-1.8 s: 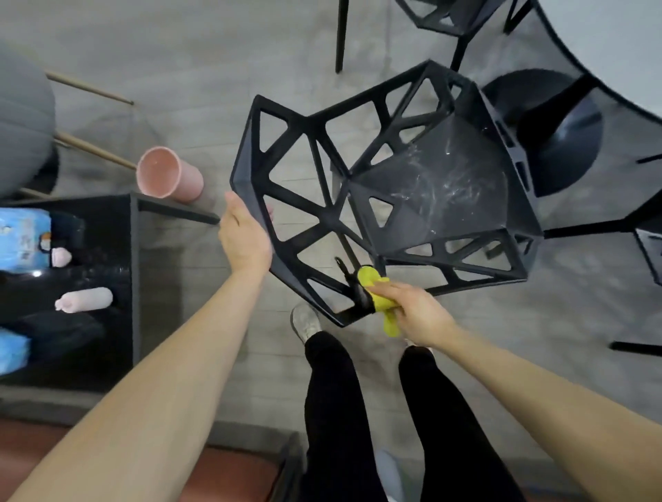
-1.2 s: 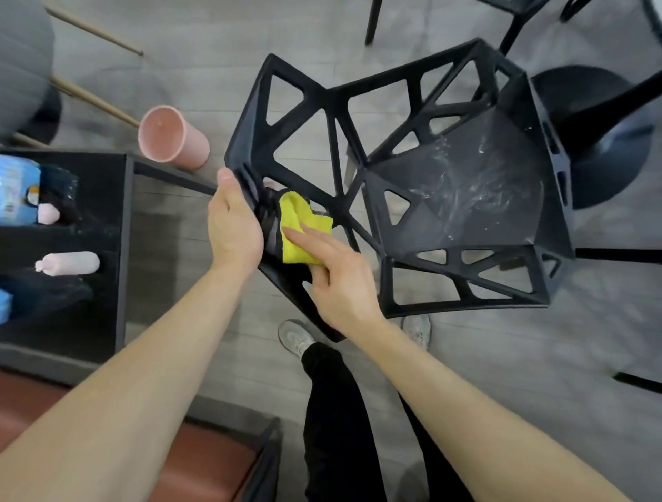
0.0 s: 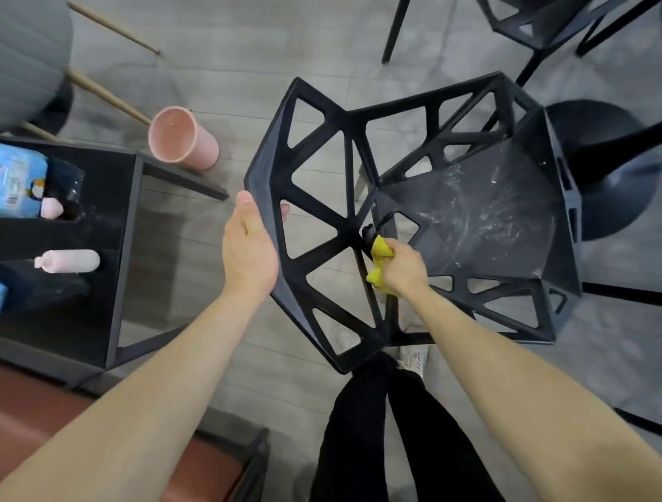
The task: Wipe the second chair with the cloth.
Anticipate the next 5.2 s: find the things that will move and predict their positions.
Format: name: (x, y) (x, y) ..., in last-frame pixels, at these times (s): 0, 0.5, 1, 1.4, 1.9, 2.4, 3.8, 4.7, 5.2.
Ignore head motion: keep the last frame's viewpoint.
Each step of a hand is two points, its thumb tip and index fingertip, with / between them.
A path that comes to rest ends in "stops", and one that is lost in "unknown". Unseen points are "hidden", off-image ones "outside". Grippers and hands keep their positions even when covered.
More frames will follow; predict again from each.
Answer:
yellow cleaning cloth: (379, 259) (331, 235) (325, 124) (343, 71) (352, 179) (364, 233) (323, 271) (388, 315) (385, 336)
black geometric lattice chair: (412, 215) (410, 216) (412, 210) (415, 201) (415, 197) (413, 197) (417, 225) (417, 228) (415, 234)
left hand: (237, 183)/(251, 193) (249, 200)/(269, 201) (245, 133)/(278, 153) (239, 142)/(277, 159) (255, 128)/(268, 193) (259, 133)/(247, 184) (222, 141)/(250, 162) (250, 235)/(256, 226) (252, 235)/(256, 219)
right hand: (390, 262)/(380, 243) (355, 234)/(333, 206) (333, 152)/(327, 106) (352, 116)/(335, 63) (369, 211)/(345, 182) (380, 249)/(359, 217) (351, 289)/(310, 255) (411, 340)/(381, 313) (406, 365)/(376, 325)

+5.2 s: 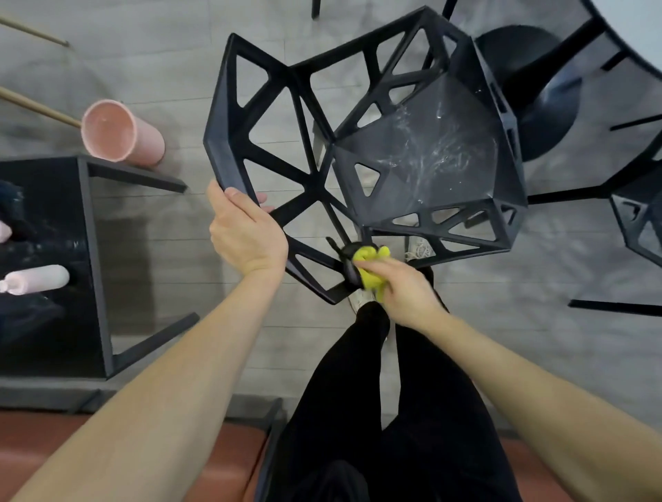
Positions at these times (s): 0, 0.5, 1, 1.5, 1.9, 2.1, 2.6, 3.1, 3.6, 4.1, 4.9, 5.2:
yellow cleaning cloth: (366, 267) (320, 263) (399, 233) (476, 237) (476, 242) (475, 286) (485, 366) (492, 457) (484, 351) (433, 261) (468, 269) (433, 266)
black geometric lattice chair: (374, 171) (375, 171) (379, 171) (398, 185) (401, 196) (414, 231) (431, 292) (440, 374) (418, 344) (408, 317) stops
left hand: (223, 193)/(222, 180) (222, 189)/(218, 176) (354, 262)/(333, 251) (453, 287)/(439, 287) (433, 249)/(434, 249) (430, 289)/(439, 290) (434, 351)/(441, 345) (429, 433)/(435, 433) (427, 369)/(414, 356) (389, 285)/(386, 284) (392, 279)/(391, 286) (395, 279)/(391, 286)
right hand: (389, 287)/(356, 260) (359, 304)/(313, 268) (421, 261)/(394, 233) (509, 260)/(473, 237) (501, 257)/(473, 235) (497, 302)/(473, 282) (493, 373)/(478, 359) (493, 462)/(475, 450) (499, 345)/(490, 337) (442, 256)/(444, 249) (470, 270)/(474, 256) (424, 263)/(438, 260)

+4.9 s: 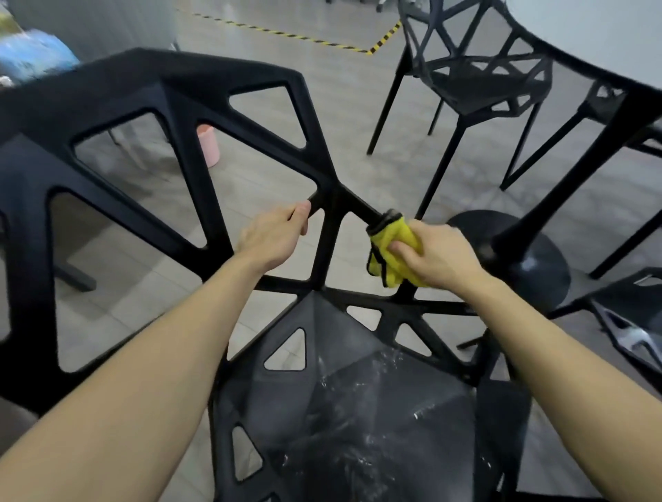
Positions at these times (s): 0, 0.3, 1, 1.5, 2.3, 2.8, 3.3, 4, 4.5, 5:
yellow cleaning cloth: (392, 252) (353, 219) (365, 235) (514, 394) (540, 390) (430, 324) (360, 235) (332, 258) (317, 226) (258, 309)
black geometric lattice chair: (303, 347) (303, 350) (303, 352) (330, 367) (339, 383) (314, 358) (310, 353) (311, 354) (306, 356) (305, 361)
left hand: (302, 202)/(299, 233) (305, 203)/(298, 234) (305, 218)/(290, 227) (461, 291)/(439, 270) (457, 304)/(460, 283) (320, 310)/(325, 293) (258, 304)/(261, 241) (246, 300)/(265, 239) (205, 313)/(191, 304) (196, 311)/(192, 304)
right hand: (392, 244)/(404, 242) (344, 204)/(361, 213) (367, 229)/(382, 231) (508, 387)/(515, 388) (552, 381)/(558, 386) (453, 323)/(437, 302) (400, 224)/(387, 194) (349, 280)/(339, 248) (315, 246)/(332, 211) (279, 322)/(263, 291)

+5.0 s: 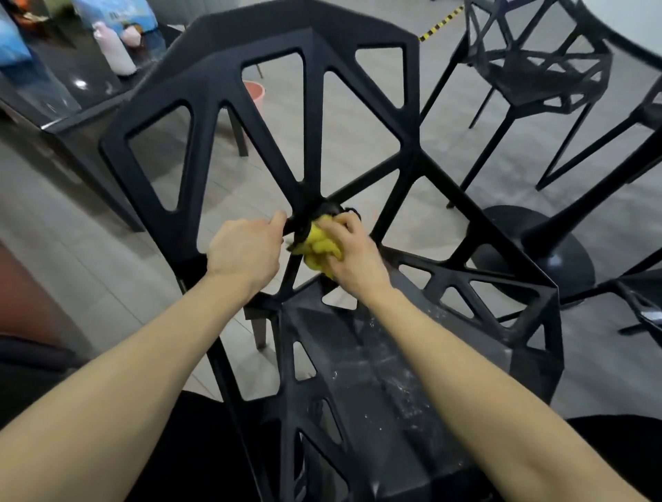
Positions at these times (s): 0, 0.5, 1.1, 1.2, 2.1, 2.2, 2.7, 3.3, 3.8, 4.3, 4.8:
yellow cleaning cloth: (320, 243) (368, 248) (371, 260) (313, 302) (298, 299) (300, 301) (303, 302) (288, 285) (290, 272) (288, 285) (293, 344)
black geometric lattice chair: (350, 298) (353, 294) (353, 297) (353, 289) (352, 287) (357, 287) (356, 284) (353, 290) (352, 278) (355, 275) (355, 281)
left hand: (271, 235)/(269, 228) (272, 233)/(267, 225) (260, 240)/(263, 230) (261, 241)/(265, 229) (264, 235)/(269, 220) (265, 234)/(271, 222) (266, 231)/(272, 215) (242, 288)/(253, 302) (256, 294)/(262, 279) (243, 282)/(259, 252) (249, 309)/(216, 271)
right hand: (336, 257)/(325, 228) (384, 258)/(366, 229) (372, 271)/(385, 260) (313, 305)/(323, 295) (306, 295)/(316, 283) (299, 300)/(309, 286) (303, 297)/(312, 284) (301, 278)/(301, 263) (295, 271)/(302, 253) (287, 287)/(291, 268) (293, 344)/(292, 322)

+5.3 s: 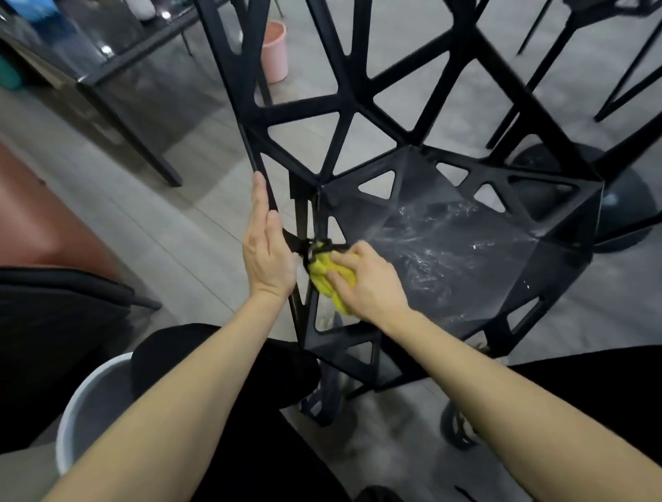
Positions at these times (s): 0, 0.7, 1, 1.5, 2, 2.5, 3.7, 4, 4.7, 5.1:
yellow cleaning cloth: (329, 276) (317, 255) (336, 205) (326, 186) (336, 242) (323, 300) (364, 331) (359, 344) (486, 286) (484, 299)
black geometric lattice chair: (390, 186) (388, 191) (389, 188) (388, 193) (388, 197) (384, 196) (385, 209) (395, 211) (412, 220) (419, 222)
right hand: (325, 270)/(321, 253) (305, 257)/(303, 232) (334, 212)/(333, 194) (337, 194)/(329, 179) (338, 240)/(329, 223) (318, 291)/(307, 266) (358, 330)/(376, 293) (350, 344)/(347, 304) (486, 287)/(478, 267) (482, 302)/(474, 286)

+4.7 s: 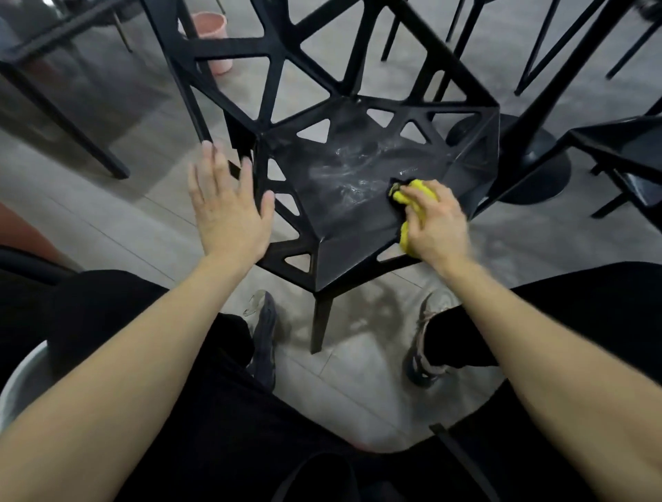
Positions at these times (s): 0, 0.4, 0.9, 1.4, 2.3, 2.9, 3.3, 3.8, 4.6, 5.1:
yellow cleaning cloth: (411, 207) (410, 217) (349, 232) (369, 210) (371, 182) (376, 211) (344, 244) (340, 192) (341, 182) (354, 148)
black geometric lattice chair: (328, 132) (334, 134) (329, 120) (332, 110) (332, 110) (320, 125) (313, 120) (314, 114) (310, 119) (301, 108)
left hand: (267, 191)/(242, 164) (287, 217)/(259, 235) (284, 216)/(269, 226) (349, 220)/(339, 160) (330, 130)/(335, 126) (276, 186)/(265, 188) (252, 181)/(228, 193) (257, 181)/(234, 187) (258, 195)/(235, 202) (257, 192)/(230, 199)
right hand: (411, 207)/(402, 191) (408, 220)/(400, 208) (353, 235)/(350, 207) (375, 183)/(391, 172) (412, 150)/(411, 128) (335, 211)/(334, 191) (322, 258)/(309, 224) (307, 203)/(302, 181) (319, 195)/(308, 168) (325, 154)/(327, 133)

